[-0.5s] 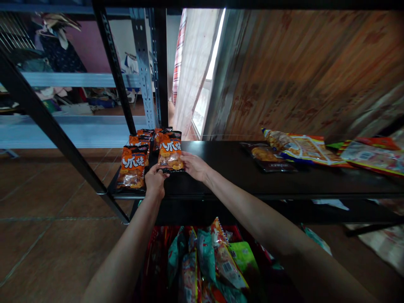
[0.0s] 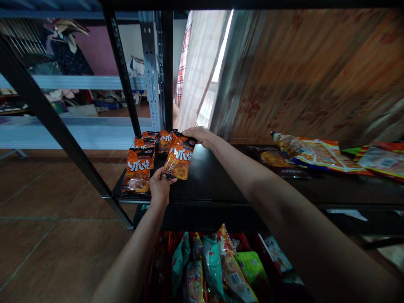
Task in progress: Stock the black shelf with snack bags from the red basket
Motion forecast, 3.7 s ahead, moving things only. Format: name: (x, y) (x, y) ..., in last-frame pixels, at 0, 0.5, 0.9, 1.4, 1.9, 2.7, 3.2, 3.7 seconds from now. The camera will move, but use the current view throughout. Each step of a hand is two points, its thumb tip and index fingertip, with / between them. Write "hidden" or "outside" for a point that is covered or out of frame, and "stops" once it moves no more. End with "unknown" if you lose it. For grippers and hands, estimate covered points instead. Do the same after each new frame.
orange snack bag with black edges: (179, 157) (176, 157) (178, 159) (177, 157) (172, 150) (167, 151) stops
left hand: (168, 172)/(168, 168) (165, 174)/(166, 169) (167, 173)/(168, 168) (168, 171)/(161, 165) (177, 176)/(170, 164) (175, 174)/(172, 162) stops

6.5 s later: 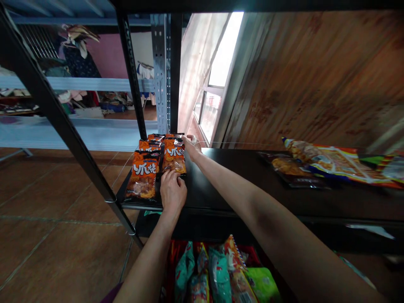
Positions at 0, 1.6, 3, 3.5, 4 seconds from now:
lime green snack bag: (262, 284) (262, 284) (235, 278) (237, 280) (240, 282)
orange and yellow clear snack bag: (237, 273) (241, 271) (213, 280) stops
yellow and red snack bag: (199, 288) (199, 288) (199, 288) (189, 293) hidden

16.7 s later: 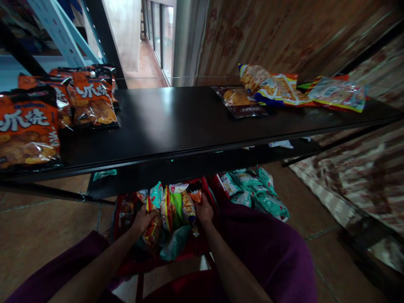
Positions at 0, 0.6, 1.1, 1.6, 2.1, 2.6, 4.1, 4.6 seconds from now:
orange snack bag with black edges: (196, 197) (181, 210) (153, 224) (150, 236) (157, 243) (151, 223) (151, 220) (150, 219)
yellow and red snack bag: hidden (143, 237) hidden hidden hidden (128, 261) (128, 261) hidden
right hand: (196, 201)/(202, 193) (183, 218)/(185, 208) (170, 211)/(164, 209) (165, 204)/(170, 203) (159, 200)/(163, 200) (163, 213)/(163, 202) (162, 255)/(169, 239) (172, 227)/(171, 213)

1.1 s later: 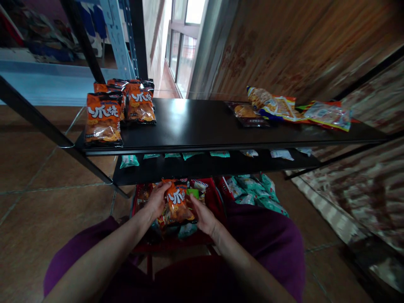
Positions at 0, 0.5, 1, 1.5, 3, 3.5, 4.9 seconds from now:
orange snack bag with black edges: (175, 203) (175, 209) (182, 213) (174, 200) (176, 198) (174, 197) (194, 189)
left hand: (173, 183)/(171, 183) (180, 188)/(178, 187) (175, 183)/(172, 187) (162, 176)/(160, 181) (158, 171)/(161, 175) (169, 179)/(172, 180) (188, 212)/(187, 199)
right hand: (190, 193)/(183, 193) (188, 185)/(190, 187) (184, 180)/(186, 183) (186, 192)/(183, 188) (186, 221)/(189, 214) (195, 200)/(191, 194) (206, 169)/(202, 173)

